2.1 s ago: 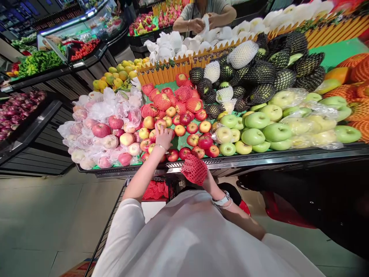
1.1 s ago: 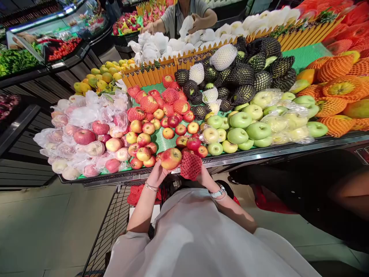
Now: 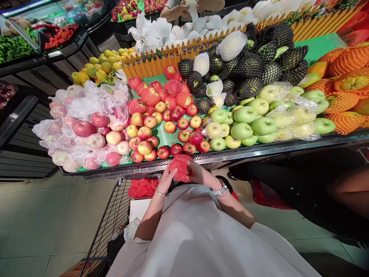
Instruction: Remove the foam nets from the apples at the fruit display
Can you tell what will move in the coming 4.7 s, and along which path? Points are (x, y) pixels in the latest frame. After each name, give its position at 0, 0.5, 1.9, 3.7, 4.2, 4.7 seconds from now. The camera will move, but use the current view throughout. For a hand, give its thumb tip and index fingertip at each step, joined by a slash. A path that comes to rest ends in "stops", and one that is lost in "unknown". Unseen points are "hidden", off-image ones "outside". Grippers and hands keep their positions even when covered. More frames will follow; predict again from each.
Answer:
red-yellow apple: (180, 168) (176, 160) (179, 163) (159, 82) hidden hidden
red foam net: (182, 168) (175, 161) (179, 165) (160, 82) hidden hidden
left hand: (176, 168)/(176, 160) (164, 159)/(170, 155) (182, 173)/(168, 146) (170, 83)/(158, 79) (159, 78)/(152, 72) (141, 123)/(138, 117)
right hand: (182, 174)/(178, 167) (186, 167)/(188, 155) (176, 178)/(181, 154) unknown

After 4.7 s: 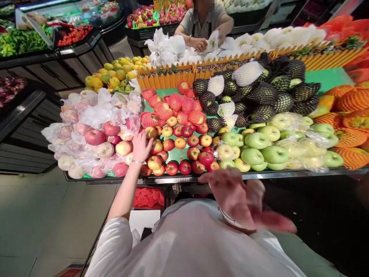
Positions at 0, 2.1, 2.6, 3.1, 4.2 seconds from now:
left hand: (155, 139)/(152, 131) (193, 214)/(190, 213) (185, 202)/(186, 201) unknown

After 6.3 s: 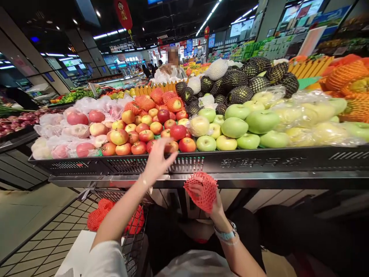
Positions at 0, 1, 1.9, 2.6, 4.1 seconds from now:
dark red apple: (178, 132) (175, 184) (179, 183) (191, 194) (131, 102)
red foam net: hidden (187, 189) (177, 185) (187, 193) (132, 103)
left hand: (177, 152)/(175, 143) (178, 198)/(174, 173) (166, 177)/(179, 175) (168, 184)/(184, 180) (141, 114)/(133, 97)

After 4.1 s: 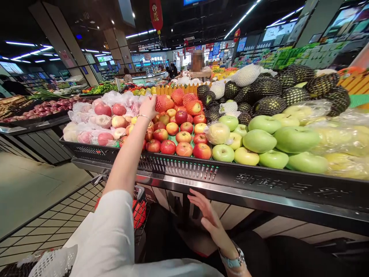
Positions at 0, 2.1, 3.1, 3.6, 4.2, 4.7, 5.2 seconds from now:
dark red apple: (152, 101) hidden (205, 152) (206, 158) (159, 103) (158, 110) (158, 116)
red foam net: (153, 102) hidden (203, 153) (206, 160) (159, 103) (158, 110) (158, 116)
right hand: (203, 218)/(195, 194) (213, 204)/(209, 194) (191, 166)/(208, 135) (201, 183)/(217, 133) (220, 186)/(219, 161) (211, 209)/(201, 200) (200, 237)/(195, 231)

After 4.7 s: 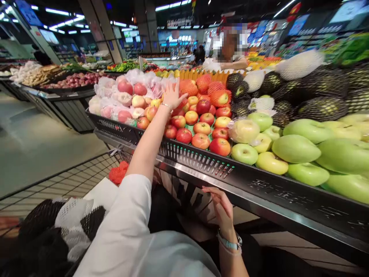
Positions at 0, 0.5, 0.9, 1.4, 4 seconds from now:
red-yellow apple: (151, 113) (151, 113) (151, 113) (151, 113) (192, 189)
red foam net: hidden hidden hidden (189, 194) (199, 195)
left hand: (189, 97)/(180, 80) (128, 165)/(130, 162) (144, 178)/(143, 177) (189, 192)/(192, 185) (196, 198)/(198, 181)
right hand: (216, 204)/(208, 193) (198, 224)/(193, 217) (196, 218)/(192, 212) (208, 200)/(201, 195) (196, 190)/(196, 181)

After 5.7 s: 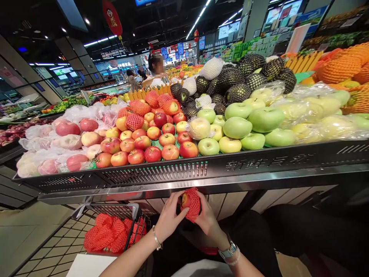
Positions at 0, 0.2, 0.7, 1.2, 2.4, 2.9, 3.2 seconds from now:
red-yellow apple: (189, 203) (187, 208) (191, 207) (189, 213) (164, 189) (138, 98) (137, 107)
red foam net: (192, 205) (189, 209) (193, 207) (190, 213) (163, 191) (139, 97) (137, 107)
left hand: (187, 208)/(186, 193) (186, 207)/(186, 203) (185, 211)/(192, 208) (187, 226)/(196, 203) (156, 196)/(161, 180) (146, 106)/(131, 91) (151, 116)/(140, 106)
right hand: (186, 211)/(193, 191) (184, 214)/(190, 194) (188, 213)/(193, 193) (187, 222)/(187, 198) (203, 203)/(191, 197) (214, 212)/(206, 208) unknown

